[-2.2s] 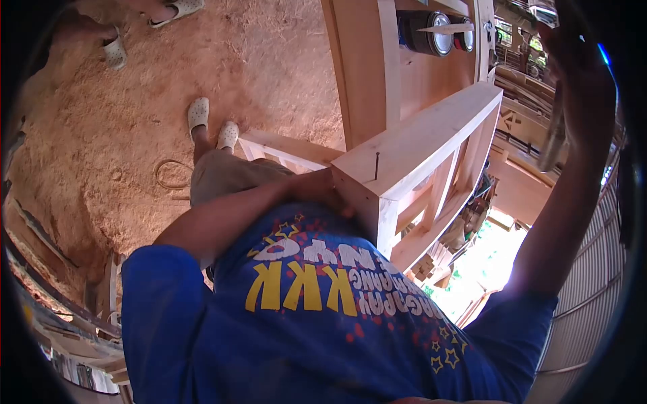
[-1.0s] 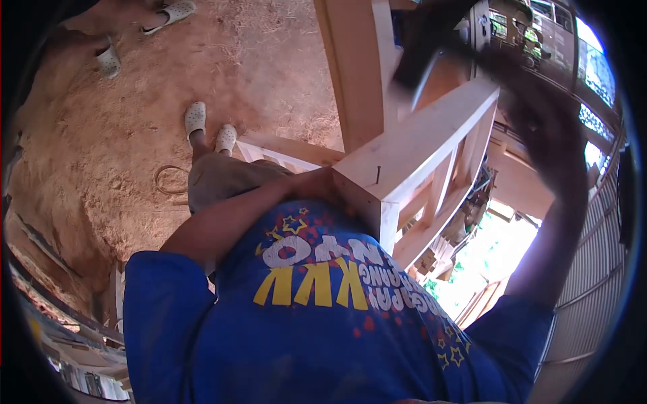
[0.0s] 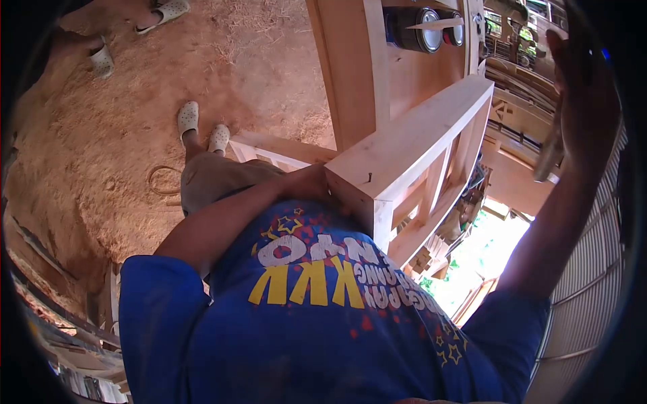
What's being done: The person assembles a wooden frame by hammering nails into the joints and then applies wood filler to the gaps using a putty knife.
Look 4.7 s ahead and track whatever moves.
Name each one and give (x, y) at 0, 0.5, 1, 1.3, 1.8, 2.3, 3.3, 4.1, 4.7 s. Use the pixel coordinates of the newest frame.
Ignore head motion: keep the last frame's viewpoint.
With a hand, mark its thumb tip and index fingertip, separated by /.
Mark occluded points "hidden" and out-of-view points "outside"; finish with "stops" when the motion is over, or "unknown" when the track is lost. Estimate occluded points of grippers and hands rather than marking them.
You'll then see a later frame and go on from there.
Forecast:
claw hammer with wooden handle: (576, 56) (559, 57) (505, 68) (548, 53) (546, 69) (499, 65) (408, 125) (406, 115) (387, 99)
metal nail: hidden hidden hidden hidden hidden hidden (236, 122) (328, 149) (331, 153)
left hand: (341, 218)/(354, 193) (341, 218)/(351, 189) (338, 216)/(354, 186) (339, 218)/(355, 185) (342, 220)/(355, 188) (341, 217)/(354, 190) (249, 127)/(255, 123) (338, 161)/(342, 162) (339, 164)/(342, 163)
right hand: (543, 75)/(544, 49) (524, 76)/(526, 44) (489, 108)/(484, 68) (519, 77)/(530, 42) (503, 101)/(518, 63) (479, 132)/(482, 70) (427, 149)/(409, 105) (427, 140)/(405, 93) (422, 108)/(392, 64)

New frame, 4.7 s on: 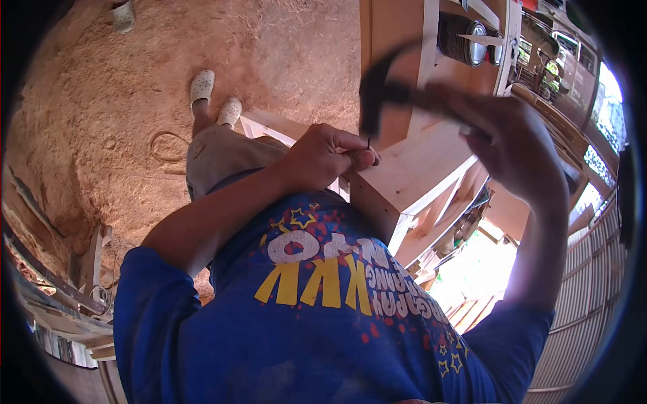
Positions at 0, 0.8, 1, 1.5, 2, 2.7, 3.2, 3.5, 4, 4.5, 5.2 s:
claw hammer with wooden handle: (440, 103) (516, 50) (460, 60) (482, 30) (576, 52) (431, 140) (458, 119) (546, 80) (471, 93) (434, 149) (567, 55)
left hand: (368, 160)/(370, 160) (352, 227)/(366, 203) (360, 224)/(373, 199) (361, 218)/(369, 199) (365, 221)/(374, 197) (359, 205)/(368, 190) (365, 217)/(369, 185) (366, 221)/(374, 187) (371, 211)/(382, 182) (366, 207)/(379, 185) (367, 215)/(377, 188)
right hand: (472, 121)/(453, 68) (490, 87)/(486, 33) (498, 99)/(470, 49) (514, 78)/(493, 34) (549, 58)/(551, 29) (496, 111)/(485, 78) (498, 139)/(474, 113) (521, 100)/(513, 63) (491, 120)/(484, 97) (469, 174)/(442, 140) (535, 75)/(544, 35)

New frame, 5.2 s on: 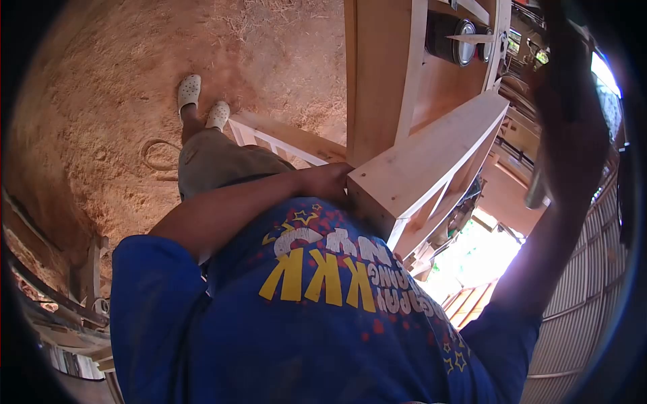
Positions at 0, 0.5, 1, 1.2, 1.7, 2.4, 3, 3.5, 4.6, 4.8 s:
claw hammer with wooden handle: (561, 66) (552, 57) (433, 158) (453, 172) (464, 211) (394, 286) (383, 315) (416, 280) (427, 102) (439, 111)
left hand: (356, 221)/(366, 193) (357, 221)/(368, 193) (355, 217)/(367, 181) (354, 209)/(367, 175) (365, 258)/(389, 198) (399, 237)/(396, 222) (404, 289)/(409, 285) (414, 305)/(419, 287) (432, 130)/(422, 114) (447, 141)/(442, 112)
right hand: (526, 85)/(538, 43) (528, 80)/(542, 30) (467, 180)/(440, 142) (467, 207)/(472, 165) (452, 237)/(483, 219) (384, 296)/(401, 285) (387, 317)/(392, 312) (424, 290)/(428, 278) (424, 239)/(414, 242) (420, 237)/(412, 240)

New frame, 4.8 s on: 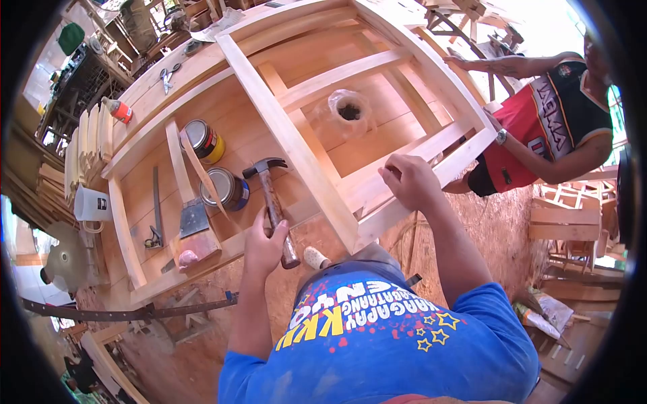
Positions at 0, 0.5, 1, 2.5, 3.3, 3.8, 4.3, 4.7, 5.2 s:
flat metal putty knife: (194, 219) (194, 219) (194, 219) (200, 266) (209, 294) (215, 297) (253, 326) (397, 290) (377, 245)
small board with pink wood filler: (197, 246) (197, 246) (197, 246) (197, 249) (173, 261) (183, 269) (183, 254) (201, 246) (206, 245)
left hand: (286, 224)/(272, 210) (190, 272)/(195, 265) (158, 236)/(166, 239) (176, 234)/(187, 239) (145, 253)/(161, 251) (153, 262)/(168, 267) (162, 254)/(173, 245) (178, 242)/(186, 244) (173, 247)/(172, 244)
right hand: (384, 171)/(392, 173) (380, 171)/(388, 172) (382, 164)/(390, 165) (199, 273)/(196, 256) (222, 316)/(196, 314) (230, 325)/(202, 321) (255, 337)/(238, 327) (440, 299)/(405, 277) (391, 265)/(368, 258)

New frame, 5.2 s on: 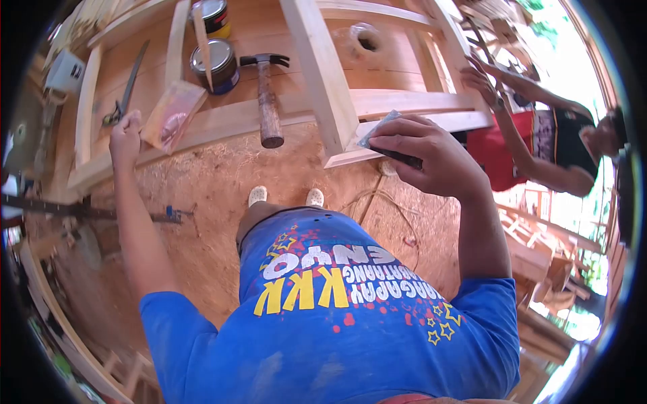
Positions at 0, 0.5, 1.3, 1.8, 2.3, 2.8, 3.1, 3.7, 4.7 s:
flat metal putty knife: (384, 139) (365, 139) (360, 144) (438, 136) (465, 211) (501, 217) (485, 194) (510, 175) (518, 167)
left hand: (135, 113)/(134, 113) (238, 247)/(241, 252) (220, 225)/(224, 223) (210, 212)/(209, 209) (433, 139)/(447, 113) (434, 145)/(458, 120) (436, 145)/(455, 119) (468, 137)/(482, 122) (489, 134)/(496, 119)
right hand: (398, 162)/(377, 143) (385, 134)/(362, 139) (381, 135)/(356, 144) (449, 143)/(429, 128) (469, 222)/(470, 195) (510, 221)/(503, 201) (497, 195)/(485, 177) (519, 176)/(510, 159) (521, 173)/(515, 153)

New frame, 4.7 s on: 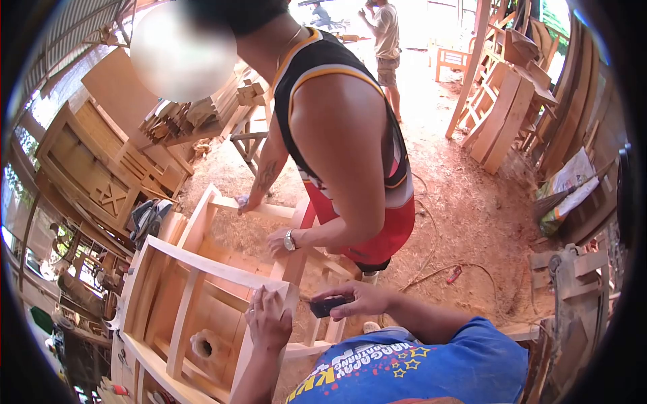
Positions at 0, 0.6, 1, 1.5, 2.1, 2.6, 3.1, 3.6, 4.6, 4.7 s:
flat metal putty knife: (330, 305) (282, 312) (253, 302) (271, 292) (285, 285) (274, 282) (285, 289) (331, 302) (324, 264) (317, 270)
left hand: (288, 313)/(273, 293) (228, 262)/(229, 265) (228, 264)/(230, 266) (230, 264)/(230, 266) (226, 264)/(227, 266) (229, 264)/(230, 266) stops
right hand: (332, 316)/(312, 300) (292, 322)/(277, 311) (257, 307)/(245, 298) (282, 296)/(276, 294) (287, 276)/(283, 283) (279, 284)/(272, 284) (287, 294)/(280, 289) (332, 303)/(325, 296) (327, 268)/(313, 267) (323, 272)/(309, 272)

